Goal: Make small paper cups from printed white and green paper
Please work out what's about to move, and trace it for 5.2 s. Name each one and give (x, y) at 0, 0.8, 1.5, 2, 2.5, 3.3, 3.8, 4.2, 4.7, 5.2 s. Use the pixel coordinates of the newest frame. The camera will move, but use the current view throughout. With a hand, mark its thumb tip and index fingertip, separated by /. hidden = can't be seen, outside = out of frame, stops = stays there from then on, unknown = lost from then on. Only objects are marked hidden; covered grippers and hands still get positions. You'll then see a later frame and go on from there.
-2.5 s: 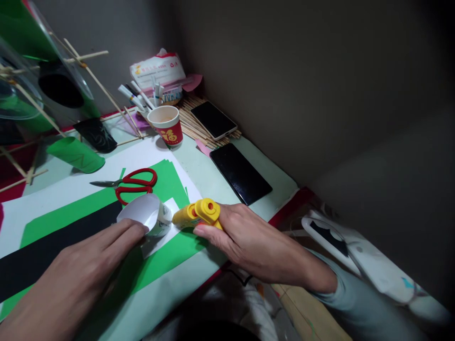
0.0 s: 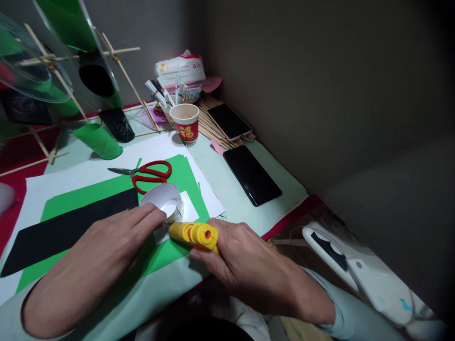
yellow hot glue gun: (195, 235) (243, 196) (244, 189) (231, 196) (230, 185) (199, 166) (203, 176) (233, 176) (239, 166) (249, 144)
printed white paper cup with square base: (163, 206) (163, 208) hidden hidden (164, 214) (181, 213) (180, 215) (197, 213) (197, 204) (207, 191)
left hand: (141, 228)/(174, 221) (127, 243)/(150, 213) unknown
right hand: (187, 250)/(204, 253) (240, 207)/(272, 231) (242, 197)/(265, 224) (230, 205)/(244, 224) (230, 185)/(212, 208) (182, 187)/(188, 183) (164, 195)/(179, 188) (203, 189)/(208, 187) (211, 178)/(213, 178) (218, 158)/(222, 157)

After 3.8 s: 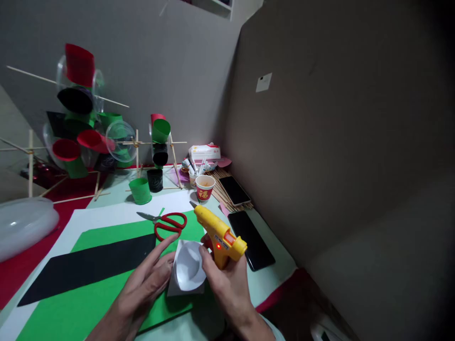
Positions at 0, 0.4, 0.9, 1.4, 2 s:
yellow hot glue gun: (220, 235) (238, 238) (242, 232) (250, 218) (265, 219)
printed white paper cup with square base: (188, 266) (204, 267) (205, 259) (215, 247) (226, 244)
left hand: (168, 257)/(174, 237) (182, 251)/(187, 239) (165, 325)/(175, 274) (144, 322)/(164, 287) (144, 322)/(166, 288)
right hand: (197, 245)/(203, 241) (218, 245)/(219, 244) (224, 237)/(224, 237) (231, 224)/(231, 223) (245, 223)/(244, 222)

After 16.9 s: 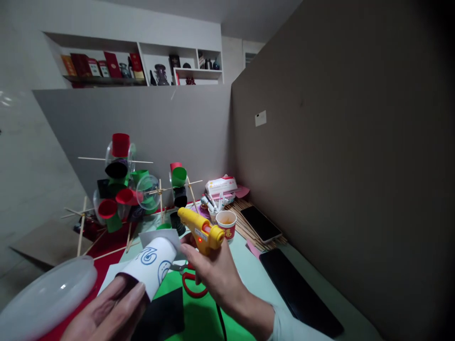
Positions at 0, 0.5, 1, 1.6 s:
yellow hot glue gun: (201, 229) (220, 231) (215, 250) (208, 276)
printed white paper cup with square base: (151, 264) (180, 272) (168, 307) (151, 307)
right hand: (176, 249)/(181, 244) (207, 249)/(209, 251) (196, 270)/(203, 274) (189, 291)/(206, 287)

